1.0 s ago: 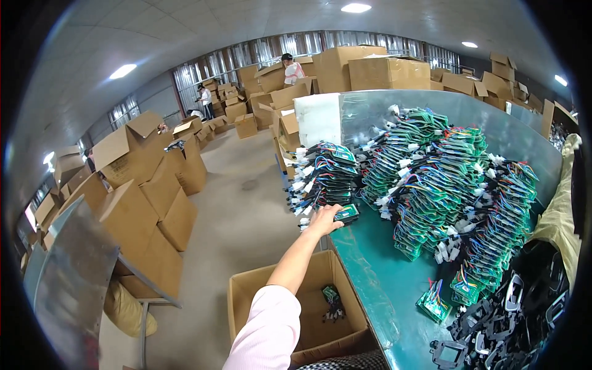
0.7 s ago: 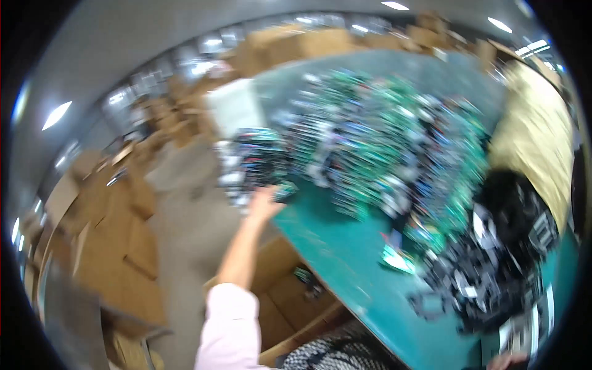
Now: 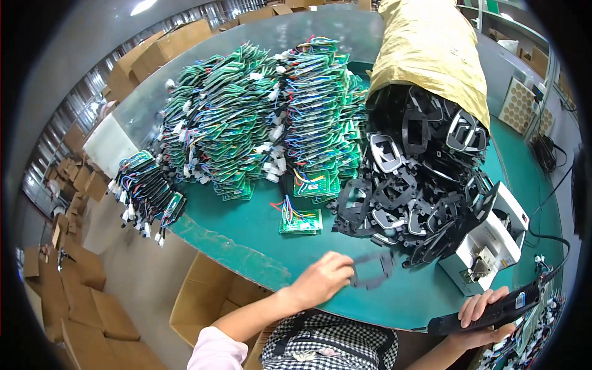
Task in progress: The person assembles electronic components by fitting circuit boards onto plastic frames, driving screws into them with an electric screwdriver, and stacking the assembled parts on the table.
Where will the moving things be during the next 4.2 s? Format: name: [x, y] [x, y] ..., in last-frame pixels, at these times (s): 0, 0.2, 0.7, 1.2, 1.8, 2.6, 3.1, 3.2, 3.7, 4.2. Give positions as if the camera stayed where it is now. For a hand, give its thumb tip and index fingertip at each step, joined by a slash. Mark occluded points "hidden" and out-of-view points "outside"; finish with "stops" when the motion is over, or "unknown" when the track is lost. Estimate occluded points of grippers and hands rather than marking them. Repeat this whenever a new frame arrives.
black electric screwdriver: [486, 313] [485, 304] [496, 305] [546, 263] [506, 266] [470, 259] [477, 252] [527, 262] [503, 276] [476, 289]
black plastic frame: [371, 270] [381, 293] [384, 290] [384, 290] [384, 290] [385, 293] [389, 294] [396, 294] stops
green circuit board with wires: [302, 221] [302, 221] [305, 223] [199, 189] [380, 293] [383, 291] [386, 291] [392, 291] stops
left hand: [347, 283]/[350, 274] [354, 297]/[360, 289] [289, 227]/[301, 210] [213, 202]/[210, 177] [355, 307]/[373, 290] [364, 307]/[381, 289] [365, 306]/[382, 289] [370, 306]/[385, 288] [373, 305]/[382, 282] [374, 305]/[384, 284]
right hand: [512, 325]/[494, 300] [513, 316]/[494, 292] [523, 322]/[509, 285] [556, 289]/[546, 240] [525, 295]/[500, 247] [468, 288]/[449, 245] [471, 292]/[449, 250] [516, 303]/[503, 239] [518, 307]/[492, 258] [471, 331]/[451, 275]

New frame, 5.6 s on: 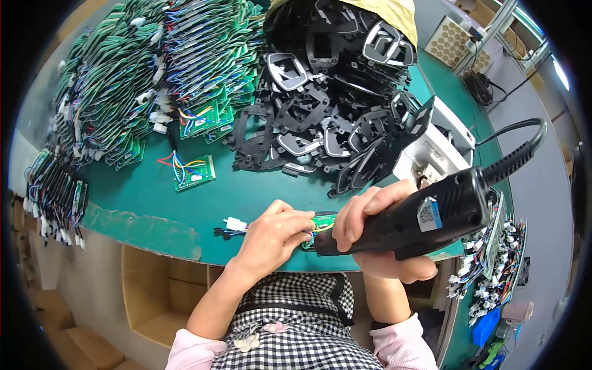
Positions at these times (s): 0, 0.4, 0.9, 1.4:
black electric screwdriver: [412, 220] [379, 252] [393, 209] [514, 186]
black plastic frame: [320, 229] [319, 223] [332, 230] [344, 236]
green circuit board with wires: [318, 228] [318, 221] [330, 227] [341, 233]
left hand: [306, 237]/[309, 225] [306, 233]/[308, 223] [321, 221]/[319, 223] [326, 247]/[321, 225]
right hand: [437, 286]/[374, 201] [375, 308]/[344, 232] [380, 294]/[315, 233] [553, 217]/[533, 165]

